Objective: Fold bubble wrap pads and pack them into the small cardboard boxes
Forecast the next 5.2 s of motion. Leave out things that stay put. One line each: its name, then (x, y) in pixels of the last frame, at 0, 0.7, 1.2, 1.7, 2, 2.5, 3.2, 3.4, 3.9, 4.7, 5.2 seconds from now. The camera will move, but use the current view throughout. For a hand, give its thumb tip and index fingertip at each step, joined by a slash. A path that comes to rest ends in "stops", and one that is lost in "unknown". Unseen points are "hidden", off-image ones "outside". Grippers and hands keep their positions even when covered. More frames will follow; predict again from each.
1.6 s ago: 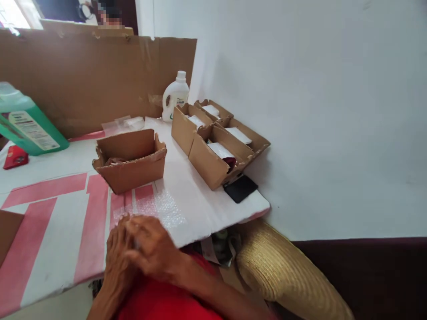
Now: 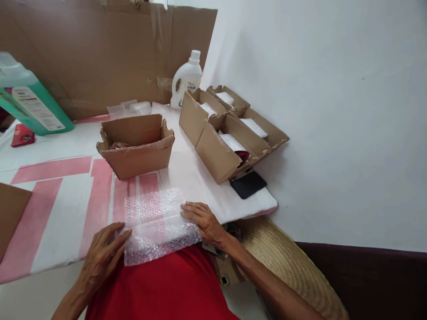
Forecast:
clear bubble wrap sheet: (159, 226) (155, 211) (153, 211) (153, 208) (154, 208) (156, 206) (158, 209) (159, 208) (159, 212) (174, 201) (174, 199)
left hand: (121, 242)/(131, 232) (129, 227)/(126, 232) (128, 226)/(125, 230) (158, 233)/(165, 219) (154, 234)/(163, 220) (147, 231)/(153, 218) (132, 205)/(128, 206) (133, 207)/(129, 209) (139, 211)/(130, 209) (161, 215)/(162, 197) (161, 216)/(161, 198)
right hand: (188, 222)/(179, 215) (185, 208)/(186, 213) (183, 205)/(187, 211) (186, 205)/(187, 208) (169, 220)/(167, 206) (170, 228)/(171, 208) (171, 227)/(172, 206) (171, 227)/(173, 206) (149, 235)/(152, 224) (168, 228)/(164, 229) (167, 232)/(169, 215)

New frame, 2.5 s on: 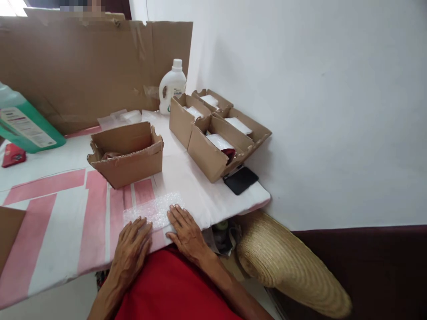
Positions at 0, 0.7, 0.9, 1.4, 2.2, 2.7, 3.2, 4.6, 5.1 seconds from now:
clear bubble wrap sheet: (153, 212) (155, 215) (156, 214) (156, 218) (170, 205) (170, 203) (167, 207) (160, 197) (124, 141)
left hand: (145, 238)/(151, 224) (129, 214)/(125, 215) (130, 216)/(126, 218) (135, 218)/(127, 218) (158, 221)/(158, 203) (158, 221)/(157, 203) (152, 221)/(156, 214) (147, 202)/(154, 199) (111, 140)/(119, 142)
right hand: (169, 232)/(167, 213) (169, 232)/(169, 211) (169, 232)/(170, 210) (148, 242)/(150, 231) (166, 232)/(162, 235) (165, 237)/(166, 219) (177, 223)/(172, 221) (173, 194)/(168, 196) (134, 137)/(134, 141)

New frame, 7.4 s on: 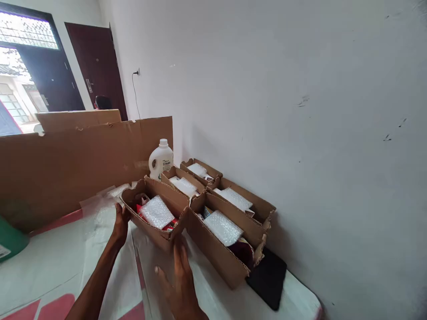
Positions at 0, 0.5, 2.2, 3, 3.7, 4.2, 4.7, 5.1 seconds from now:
small open cardboard box: (155, 214) (167, 204) (164, 211) stops
clear bubble wrap sheet: hidden hidden (116, 216) outside outside outside outside outside
left hand: (117, 203)/(136, 197) (143, 188)/(152, 186) unknown
right hand: (162, 267)/(174, 239) (165, 253)/(174, 231) (128, 193)/(134, 205) outside outside outside outside outside

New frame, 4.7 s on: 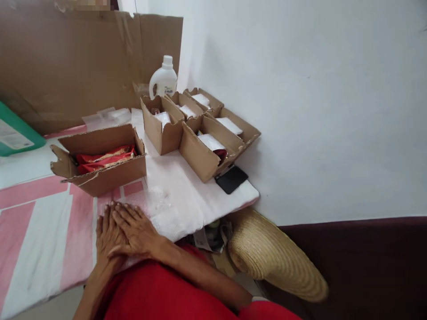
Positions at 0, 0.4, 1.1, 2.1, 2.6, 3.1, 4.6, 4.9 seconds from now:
clear bubble wrap sheet: (139, 218) (145, 227) (143, 242) (142, 228) (140, 227) (140, 229) (145, 226) (144, 225)
left hand: (130, 228)/(123, 207) (131, 236)/(116, 211) (99, 275)/(113, 251) (111, 246)/(106, 256) (138, 247)/(143, 229) (148, 251)/(153, 231) (113, 250)/(104, 260) (112, 250)/(105, 255)
right hand: (110, 249)/(116, 211) (169, 222)/(171, 195) (185, 232)/(174, 225) (176, 218)/(178, 223) (176, 217)/(179, 220) (158, 241)/(156, 227) (137, 254)/(131, 242) (137, 252)/(131, 241)

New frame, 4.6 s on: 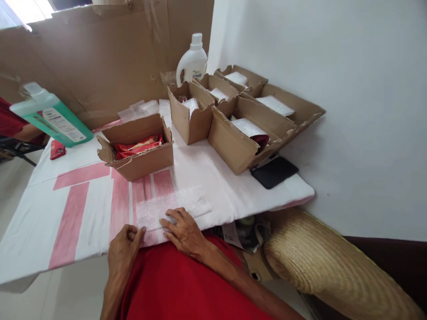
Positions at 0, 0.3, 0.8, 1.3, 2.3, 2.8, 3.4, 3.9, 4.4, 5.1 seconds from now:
clear bubble wrap sheet: (172, 210) (171, 209) (172, 209) (188, 204) (182, 203) (189, 202) (202, 197) (200, 197) (198, 196) (133, 146)
left hand: (145, 226)/(138, 233) (144, 226)/(139, 229) (148, 221)/(140, 219) (178, 210)/(175, 211) (168, 207)/(162, 205) (184, 206)/(173, 209) (210, 195)/(202, 196) (198, 191)/(187, 185) (193, 191)/(192, 190) (120, 140)/(125, 137)
right hand: (165, 233)/(160, 222) (165, 232)/(160, 221) (167, 232)/(161, 221) (174, 234)/(167, 226) (184, 224)/(180, 213) (189, 225)/(184, 214) (200, 224)/(195, 215) (207, 213)/(203, 203) (204, 206)/(204, 190) (140, 144)/(145, 143)

